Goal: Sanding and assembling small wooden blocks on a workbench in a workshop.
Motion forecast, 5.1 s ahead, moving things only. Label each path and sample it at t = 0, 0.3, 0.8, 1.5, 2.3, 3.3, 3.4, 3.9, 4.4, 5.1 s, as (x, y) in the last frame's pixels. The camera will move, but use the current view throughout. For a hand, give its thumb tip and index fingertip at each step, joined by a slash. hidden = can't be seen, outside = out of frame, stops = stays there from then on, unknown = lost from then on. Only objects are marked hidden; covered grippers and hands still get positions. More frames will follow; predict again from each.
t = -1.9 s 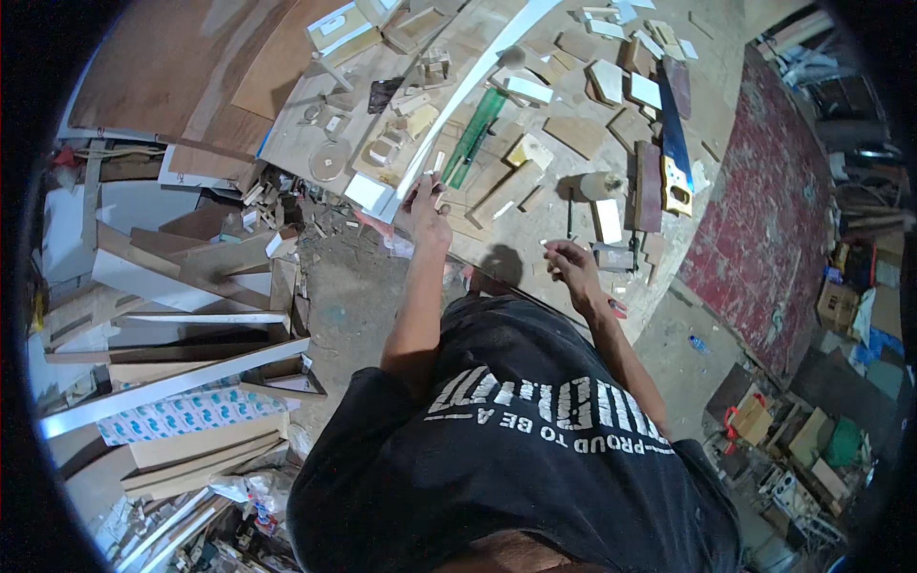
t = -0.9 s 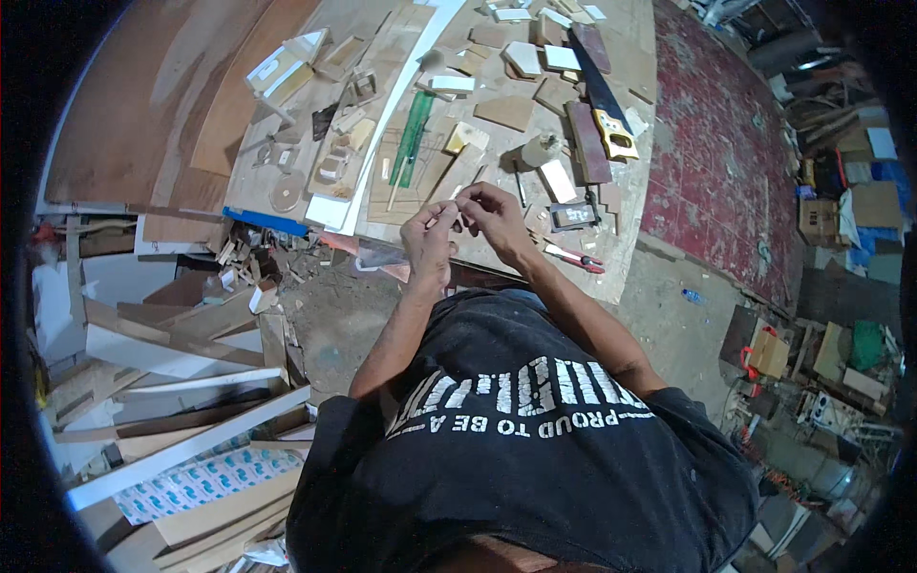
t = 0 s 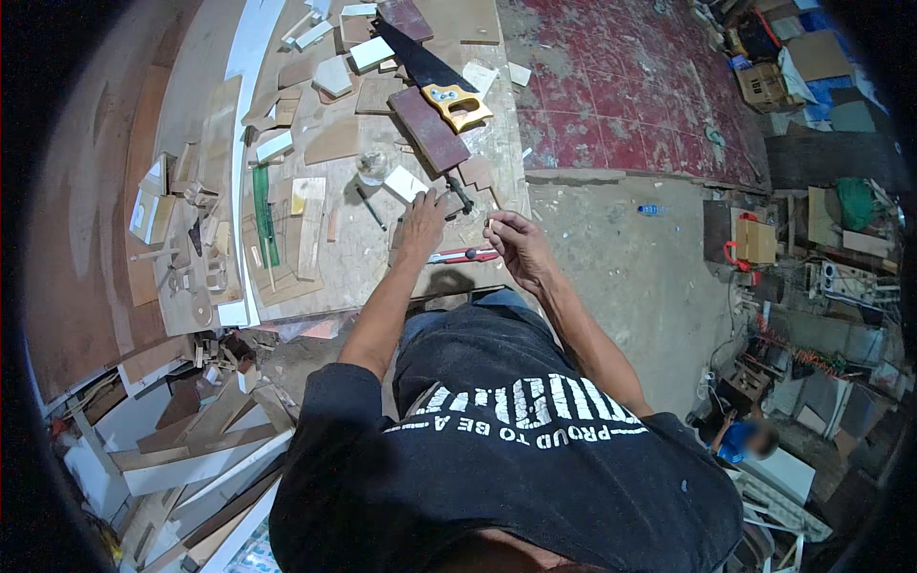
maroon sandpaper-wrapped small block: (446, 203) (443, 195) (396, 201) (381, 196) (394, 171) (322, 176) (325, 180) (344, 192) (358, 205) (342, 220)
tiny pale wood piece: (489, 223) (482, 194) (406, 185) hidden hidden (389, 123) (390, 127) (371, 141) hidden hidden
left hand: (442, 223)/(441, 200) (441, 201)/(430, 184) (397, 195)/(384, 168) (388, 182)/(377, 152) (398, 154)/(388, 126) (323, 166)/(315, 126) (325, 169)/(316, 128) (355, 177)/(339, 136) (383, 182)/(367, 145) (374, 187)/(359, 149)
right hand: (497, 223)/(492, 218) (490, 196)/(484, 191) (413, 187)/(409, 184) (401, 161)/(399, 154) (408, 135)/(405, 126) (400, 125)/(395, 110) (400, 128)/(394, 112) (381, 139)/(377, 128) (398, 154)/(395, 149) (387, 164)/(385, 159)

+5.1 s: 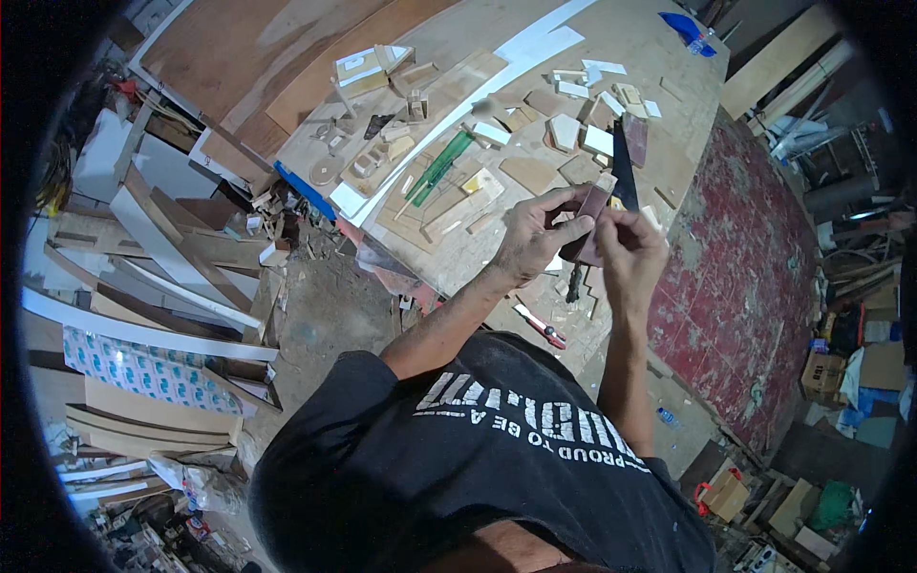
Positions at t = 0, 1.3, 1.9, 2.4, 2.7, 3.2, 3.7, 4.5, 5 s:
maroon sandpaper-wrapped small block: (587, 219) (562, 229) (551, 217) (554, 220) (556, 230) (565, 260) (553, 257) stops
tiny pale wood piece: hidden (570, 208) (579, 219) (577, 221) (567, 230) (625, 322) (563, 287) (397, 187) (409, 192)
left hand: (589, 222)/(593, 194) (559, 232)/(551, 201) (542, 211)/(539, 191) (544, 214)/(542, 192) (548, 226)/(548, 204) (550, 266)/(559, 258) (485, 248)/(484, 243) (391, 191)/(395, 189) (400, 192)/(406, 191)
right hand: (601, 218)/(600, 214) (577, 212)/(572, 213) (590, 221)/(588, 213) (582, 221)/(583, 215) (574, 236)/(576, 229) (622, 326)/(620, 321) (565, 290)/(562, 289) (401, 189)/(404, 183) (415, 193)/(420, 186)

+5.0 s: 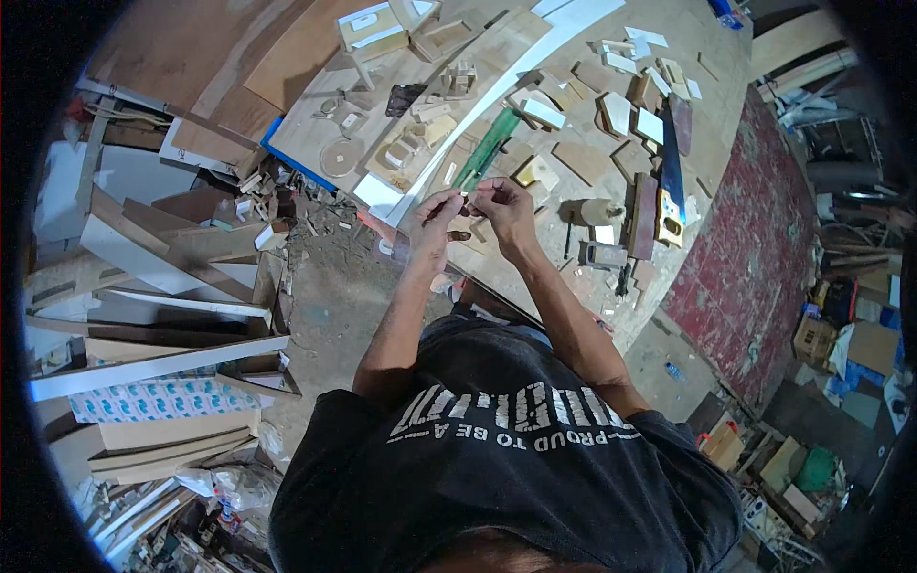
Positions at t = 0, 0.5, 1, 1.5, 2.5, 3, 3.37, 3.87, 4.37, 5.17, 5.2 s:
tiny pale wood piece: (464, 195) (529, 239) (569, 301) (573, 299) (573, 268) (573, 267) (575, 274) (576, 277) (563, 287) (543, 304) (543, 303)
red utility knife: (602, 325) (602, 325) (586, 314) (591, 312) (584, 305) (581, 301) (589, 305) (583, 305) (602, 323) (552, 330) (551, 329)
left hand: (456, 198)/(459, 193) (525, 240)/(523, 238) (567, 300)/(563, 294) (574, 305)/(571, 294) (571, 276)/(570, 270) (566, 277)/(568, 273) (572, 280)/(571, 275) (573, 279)/(571, 276) (575, 284)/(577, 278) (542, 307)/(543, 302) (542, 306)/(543, 302)
right hand: (473, 197)/(476, 187) (553, 256)/(548, 249) (589, 325)/(595, 312) (590, 325)/(598, 314) (572, 315)/(585, 298) (570, 317)/(582, 297) (573, 316)/(587, 302) (568, 318)/(582, 302) (585, 329)/(596, 317) (542, 338)/(549, 327) (542, 339)/(548, 328)

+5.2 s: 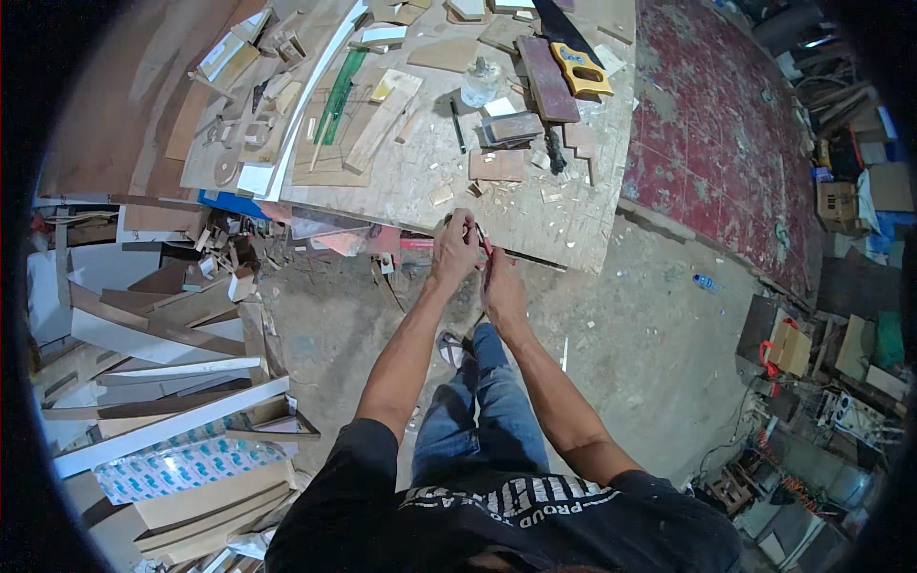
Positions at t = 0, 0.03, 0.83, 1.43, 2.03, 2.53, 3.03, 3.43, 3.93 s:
tiny pale wood piece: (470, 222) (470, 221) (462, 222) (456, 222) (473, 212) (455, 208) (471, 227) (460, 191) (529, 166)
red utility knife: (486, 245) (484, 245) (479, 245) (520, 250) (513, 199) (532, 211) (542, 212) (562, 215) (562, 215)
left hand: (472, 226)/(469, 219) (471, 226)/(469, 219) (473, 226)/(471, 218) (459, 222)/(456, 215) (460, 216)/(457, 210) (464, 209)/(459, 202) (468, 220)/(462, 212) (455, 190)/(448, 184) (518, 163)/(513, 164)
right hand: (489, 266)/(496, 251) (489, 266)/(496, 251) (485, 269)/(494, 262) (512, 259)/(516, 259) (478, 208)/(477, 217) (514, 219)/(512, 230) (539, 216)/(539, 197) (515, 134)/(511, 118) (532, 163)/(530, 163)

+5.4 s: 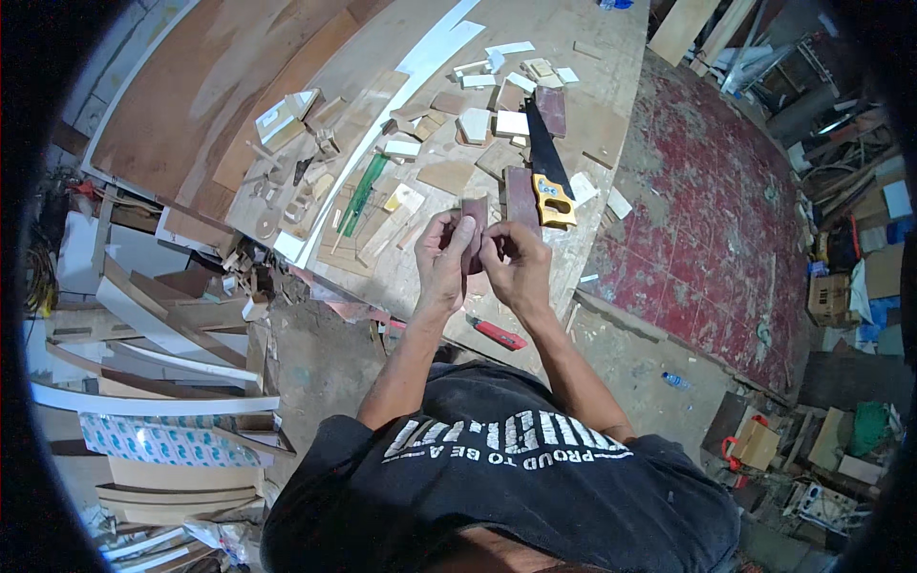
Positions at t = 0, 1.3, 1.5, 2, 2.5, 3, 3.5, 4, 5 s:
maroon sandpaper-wrapped small block: (473, 233) (469, 222) (474, 219) (466, 215) (457, 212) (461, 210) (466, 216) (464, 208) (470, 210)
left hand: (472, 222)/(472, 219) (465, 205)/(467, 202) (470, 202)/(472, 199) (462, 205)/(462, 197) (445, 196)/(452, 192) (450, 196)/(457, 191) (456, 201)/(458, 197) (457, 193)/(460, 189) (469, 197)/(469, 191)
right hand: (491, 236)/(494, 230) (489, 201)/(490, 196) (491, 192)/(490, 187) (490, 191)/(490, 189) (486, 189)/(486, 181) (481, 188)/(482, 181) (484, 194)/(483, 190) (488, 192)/(485, 184) (491, 189)/(490, 191)

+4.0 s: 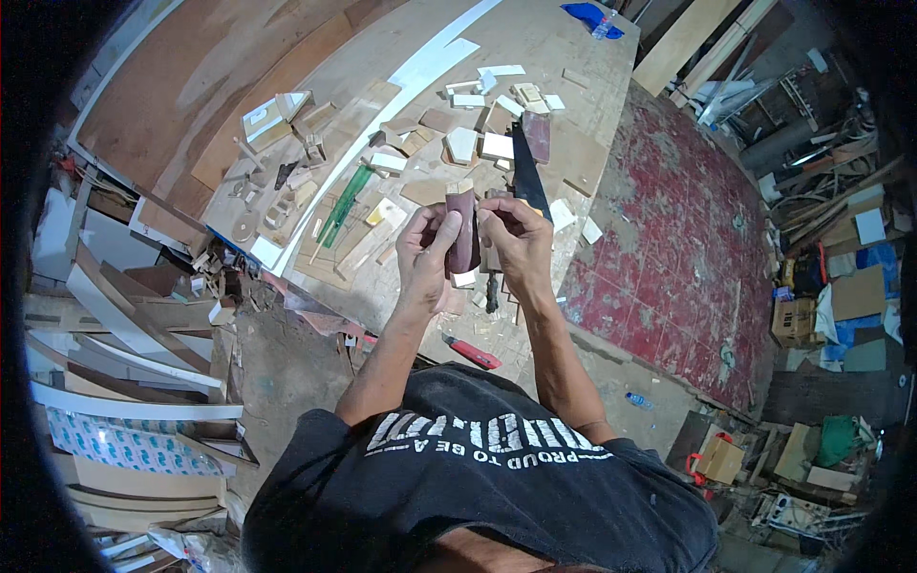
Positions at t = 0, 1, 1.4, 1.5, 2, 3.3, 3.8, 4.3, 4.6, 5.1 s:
tiny pale wood piece: (479, 208) (479, 205) (476, 222) (478, 213) (492, 210) (479, 229) (494, 209) (489, 204) (480, 224) (487, 205)
right hand: (484, 217)/(480, 208) (485, 214)/(484, 215) (482, 222)/(479, 222) (484, 219)/(482, 218) (498, 215)/(498, 202) (485, 230)/(484, 226) (497, 215)/(496, 214) (491, 210)/(492, 203) (487, 229)/(485, 226) (491, 219)/(490, 213)

